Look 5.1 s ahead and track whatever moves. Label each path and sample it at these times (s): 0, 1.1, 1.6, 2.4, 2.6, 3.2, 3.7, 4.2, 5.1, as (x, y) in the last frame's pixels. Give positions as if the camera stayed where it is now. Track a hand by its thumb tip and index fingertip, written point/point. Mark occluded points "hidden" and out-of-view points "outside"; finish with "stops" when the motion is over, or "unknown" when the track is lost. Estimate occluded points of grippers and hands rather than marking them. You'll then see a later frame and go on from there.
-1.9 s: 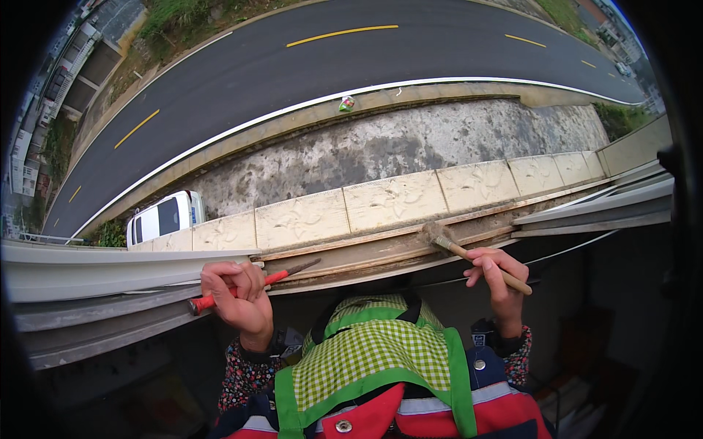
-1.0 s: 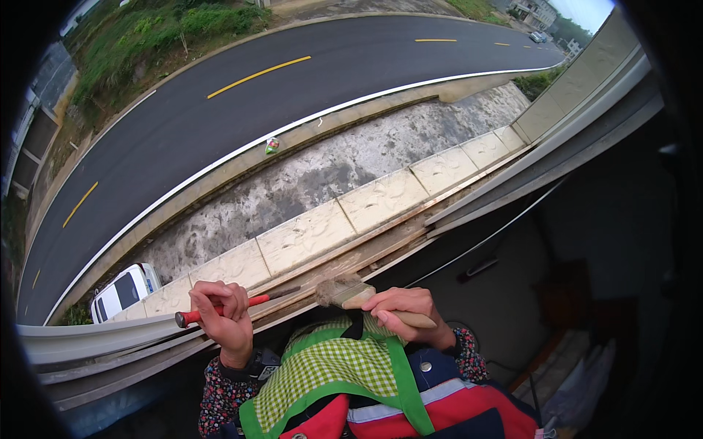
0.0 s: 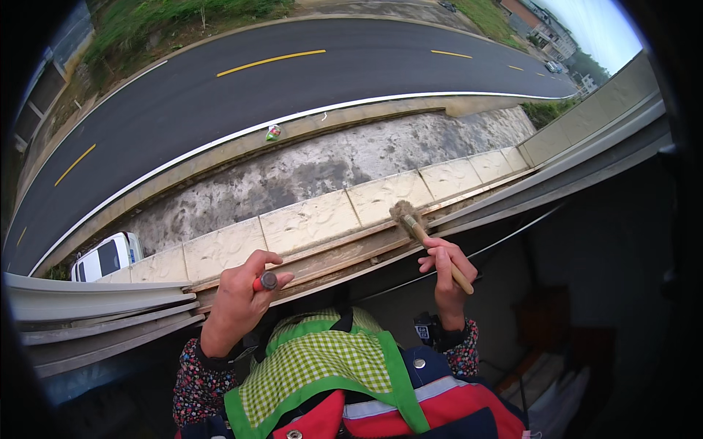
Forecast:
red-handled metal chisel: (261, 283) (276, 277) stops
wooden-handled paintbrush: (429, 244) (435, 254) (438, 262) (436, 259) (443, 266) (454, 283) (447, 273) stops
left hand: (285, 276)/(273, 267) (335, 280)/(355, 267) (364, 261)/(378, 256) (358, 268)/(357, 264) (357, 267)/(356, 265) (354, 269)/(353, 267) (348, 180)/(349, 178) (350, 239)/(361, 233) (347, 277)/(345, 275)
right hand: (440, 248)/(430, 244) (447, 252)/(434, 252) (451, 260)/(437, 263) (448, 259)/(436, 260) (456, 268)/(443, 268) (468, 289)/(455, 288) (460, 277)/(447, 276) stops

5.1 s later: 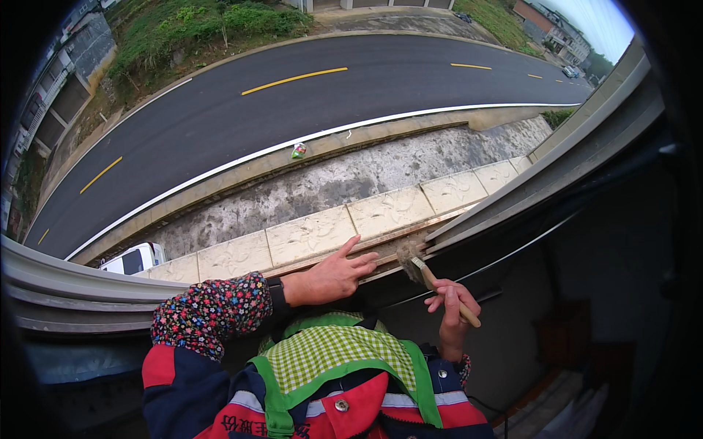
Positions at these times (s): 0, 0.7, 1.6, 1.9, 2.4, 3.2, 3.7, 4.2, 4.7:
left hand: (348, 288)/(347, 287) (327, 197)/(330, 190) (345, 283)/(362, 282) (350, 284)/(357, 283) (365, 259)/(363, 257) (352, 284)/(358, 277) (349, 287)/(347, 285) (352, 217)/(351, 216) (368, 268)/(383, 262)

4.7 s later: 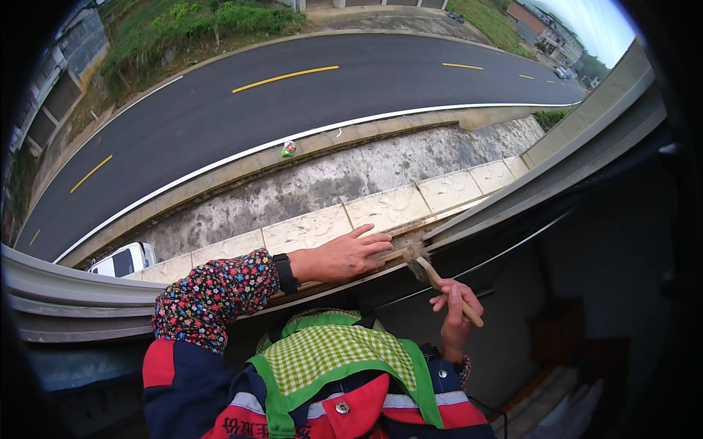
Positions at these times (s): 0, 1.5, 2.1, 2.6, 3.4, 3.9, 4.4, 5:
wooden-handled paintbrush: (439, 284) (436, 278) (438, 282) (439, 285) (452, 287) stops
left hand: (365, 267)/(380, 261) (351, 286)/(349, 284) (322, 210)/(328, 206) (345, 290)/(345, 284) (392, 240)/(400, 236) (369, 260)/(379, 251) (395, 248)/(414, 241) (359, 260)/(381, 255)
right hand: (454, 286)/(444, 287) (450, 279)/(439, 279) (452, 284)/(442, 284) (452, 286)/(442, 286) (468, 292)/(456, 290) stops

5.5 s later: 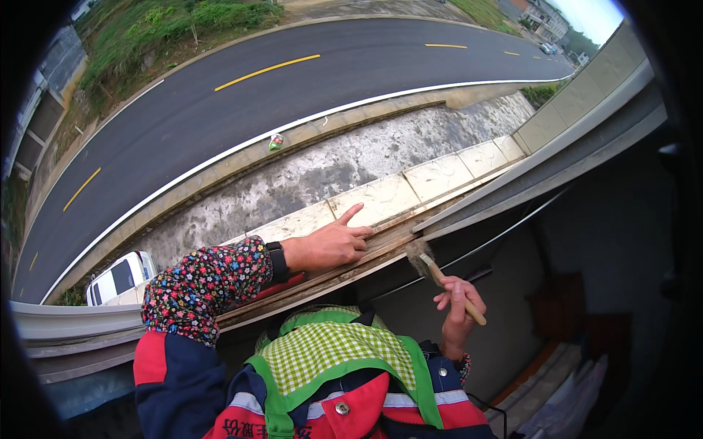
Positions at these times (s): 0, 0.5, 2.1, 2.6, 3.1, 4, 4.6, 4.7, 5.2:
wooden-handled paintbrush: (443, 281) (444, 282) (432, 279) (425, 263) (413, 253) (405, 246) (406, 245) (404, 245) (411, 255)
left hand: (350, 255)/(354, 257) (353, 256)/(348, 256) (356, 228)/(353, 229) (351, 254)/(368, 245) (337, 256)/(351, 250) (313, 186)/(315, 185) (321, 234)/(337, 224) (321, 234)/(331, 224) (337, 252)/(340, 250)
right hand: (458, 284)/(447, 285) (459, 284)/(448, 285) (442, 277)/(432, 276) (434, 263)/(419, 263) (418, 251)/(407, 250) (403, 244)/(401, 242) (404, 243)/(402, 240) (403, 242)/(401, 240) (409, 256)/(406, 250)

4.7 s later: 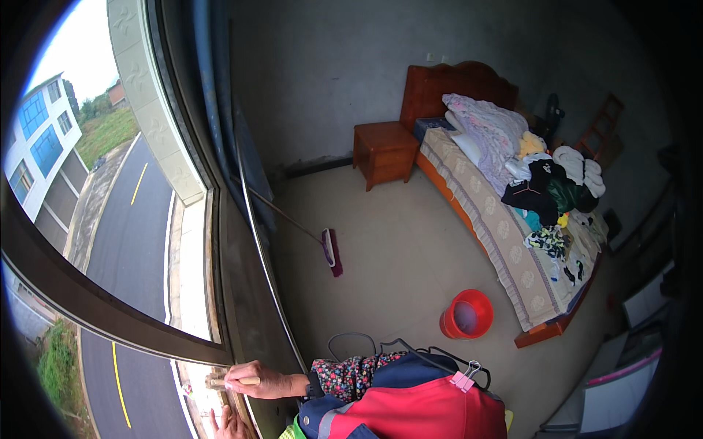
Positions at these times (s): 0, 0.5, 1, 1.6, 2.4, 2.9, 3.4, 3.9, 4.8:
wooden-handled paintbrush: (232, 382) (238, 381) (248, 371) stops
left hand: (236, 422)/(231, 410) (245, 420)/(244, 418) (209, 417)/(210, 411) (258, 425)/(257, 414) (254, 423)/(250, 407) (254, 422)/(256, 419) (210, 431)/(208, 425) (255, 429)/(253, 427) (210, 424)/(209, 420)
right hand: (228, 384)/(228, 382) (238, 384)/(234, 384) (246, 366)/(246, 373) (245, 366)/(246, 373) (245, 371)/(245, 376) (244, 369)/(244, 375) (248, 366)/(247, 372) stops

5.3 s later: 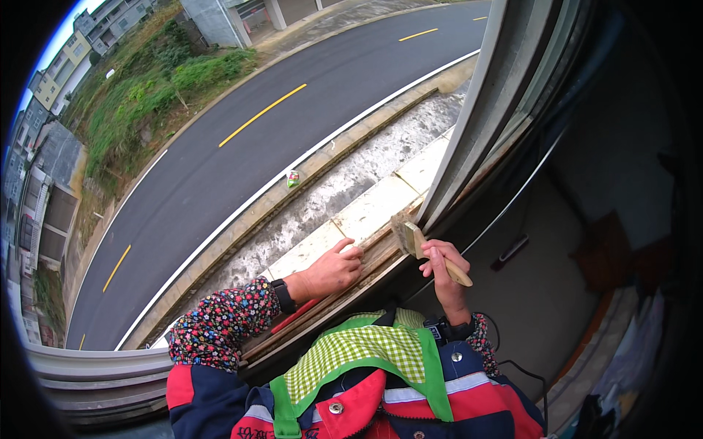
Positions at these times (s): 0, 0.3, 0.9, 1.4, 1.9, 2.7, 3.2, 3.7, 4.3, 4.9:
wooden-handled paintbrush: (429, 250) (430, 249) (377, 270) (383, 257) (384, 255) (425, 233) (429, 240) stops
left hand: (352, 277)/(355, 270) (357, 270)/(356, 267) (296, 208)/(294, 213) (304, 207)/(301, 212) (302, 209)/(314, 202) (360, 248)/(370, 240) (378, 257)/(375, 254) (382, 249)/(380, 247) (383, 248)/(398, 238) (379, 256)/(375, 255)
right hand: (432, 249)/(424, 251) (435, 247)/(425, 247) (379, 279)/(375, 277) (383, 272)/(375, 268) (387, 263)/(382, 262) (429, 232)/(419, 232) (439, 240)/(428, 239) (444, 238)/(431, 237) stops

